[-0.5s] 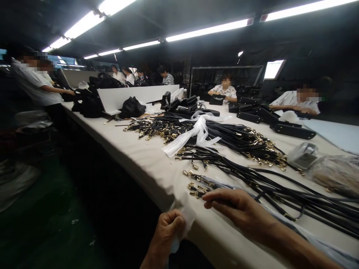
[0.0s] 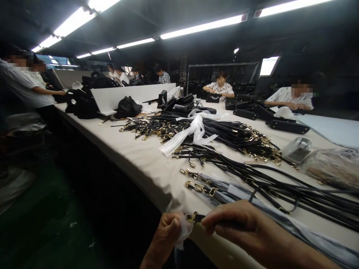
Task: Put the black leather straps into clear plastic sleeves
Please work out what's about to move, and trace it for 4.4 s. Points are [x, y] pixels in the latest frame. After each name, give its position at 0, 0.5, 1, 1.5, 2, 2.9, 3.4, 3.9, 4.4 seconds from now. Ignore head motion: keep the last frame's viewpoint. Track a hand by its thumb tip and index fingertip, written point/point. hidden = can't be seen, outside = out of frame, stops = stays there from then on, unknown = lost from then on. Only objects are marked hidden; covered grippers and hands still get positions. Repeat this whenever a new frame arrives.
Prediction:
black leather strap with gold clasps: [251, 200] [247, 198] [237, 206] [257, 190] [315, 219] [308, 215] [301, 215] [263, 195] [223, 140]
clear plastic sleeve: [181, 228] [191, 228] [176, 221] [193, 229] [195, 225] [218, 233] [218, 228] [178, 217] [173, 213]
left hand: [177, 219]/[185, 235] [191, 227]/[196, 227] [176, 217]/[176, 219] [199, 224]/[199, 220] [206, 227]/[206, 216] [225, 253]/[221, 215] [224, 233]/[220, 243] [181, 215]/[178, 225] [175, 182]/[174, 185]
right hand: [209, 231]/[200, 233] [206, 225]/[197, 217] [235, 212]/[235, 216] [254, 194]/[254, 201] [237, 218]/[233, 229] [230, 236]/[230, 239] [235, 235]/[238, 241] [273, 200]/[278, 206] [224, 145]/[223, 148]

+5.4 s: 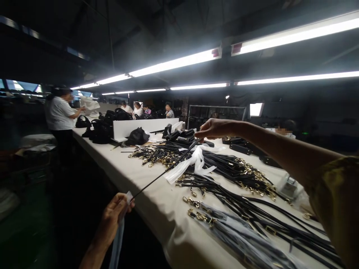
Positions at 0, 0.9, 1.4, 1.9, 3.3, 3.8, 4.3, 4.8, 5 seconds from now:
black leather strap with gold clasps: [157, 178] [278, 252] outside outside hidden hidden hidden hidden hidden
clear plastic sleeve: [118, 239] outside outside outside hidden hidden hidden hidden hidden
black leather strap with gold clasps: hidden hidden hidden hidden hidden [265, 210] [276, 222] [268, 220] [260, 212]
clear plastic sleeve: hidden hidden hidden hidden [178, 157] [180, 179] [184, 221] [243, 228] [239, 228]

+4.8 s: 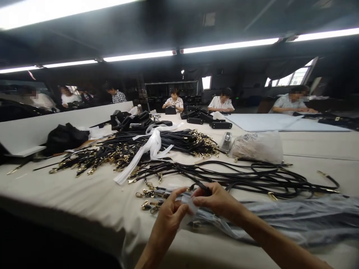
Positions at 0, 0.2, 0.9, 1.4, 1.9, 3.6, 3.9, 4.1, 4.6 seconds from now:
black leather strap with gold clasps: [206, 191] [200, 186] [198, 188] [195, 193] [191, 190] [168, 234] [166, 234] [167, 232] [172, 242]
clear plastic sleeve: [187, 209] [183, 211] [178, 220] [180, 215] [167, 230] [149, 263] [149, 263] [150, 263] [147, 260]
left hand: [187, 203]/[185, 190] [189, 216]/[181, 194] [177, 204]/[183, 214] [180, 207]/[176, 220] [168, 212]/[167, 223] [154, 233]/[157, 267] [152, 230]/outside [153, 231]/[157, 266] [148, 238]/[163, 263]
right hand: [193, 202]/[194, 199] [185, 197]/[191, 200] [185, 200]/[186, 204] [182, 207]/[183, 210] [180, 195]/[186, 209] [165, 245]/[171, 265] [162, 242]/outside [164, 240]/[174, 265] [169, 252]/outside

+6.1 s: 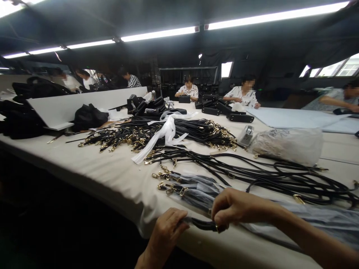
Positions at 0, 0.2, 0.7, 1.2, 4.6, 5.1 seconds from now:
black leather strap with gold clasps: [216, 225] [217, 220] [246, 198] [244, 197] hidden [246, 192]
clear plastic sleeve: [184, 222] [187, 222] [202, 226] [200, 224] hidden [246, 192]
left hand: [185, 223]/[189, 216] [189, 229]/[194, 221] [203, 238]/[210, 229] [206, 234]/[207, 228] unknown
right hand: [221, 225]/[217, 226] [224, 224]/[219, 225] [212, 231]/[212, 232] [208, 225]/[211, 223] unknown

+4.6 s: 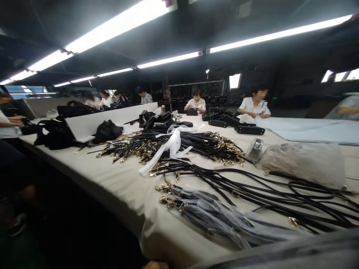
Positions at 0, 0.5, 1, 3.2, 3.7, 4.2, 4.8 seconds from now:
black leather strap with gold clasps: hidden [248, 213] [225, 203] hidden hidden hidden hidden
clear plastic sleeve: hidden [248, 213] [225, 203] hidden hidden hidden hidden
black leather strap with gold clasps: hidden hidden hidden hidden hidden [199, 193] [188, 202]
clear plastic sleeve: hidden hidden hidden [128, 155] outside [161, 211] [172, 218]

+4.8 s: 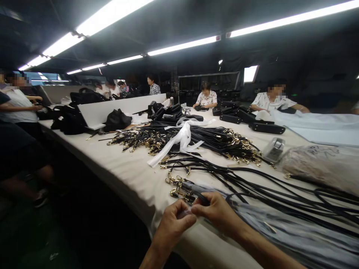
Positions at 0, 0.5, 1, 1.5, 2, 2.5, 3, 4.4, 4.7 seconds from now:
black leather strap with gold clasps: [204, 200] [207, 195] [206, 233] [210, 215] [204, 222] [205, 231] [201, 229] [211, 224] [210, 230]
clear plastic sleeve: [186, 214] [177, 216] [181, 234] [186, 230] [183, 242] [186, 232] [193, 234] [196, 229] [202, 233]
left hand: [194, 217]/[186, 218] [175, 213]/[182, 227] [179, 227]/[188, 245] [189, 237]/[192, 236] [190, 238]/[189, 249] [189, 235]/[189, 244] [199, 244]/[203, 238] [195, 226]/[194, 230] [200, 228]/[196, 232]
right hand: [192, 210]/[196, 213] [203, 192]/[204, 208] [208, 222]/[209, 246] [201, 209]/[203, 227] [208, 221]/[214, 232] [212, 239]/[210, 238] [206, 235]/[204, 235] [218, 232]/[221, 237] [213, 232]/[212, 239]

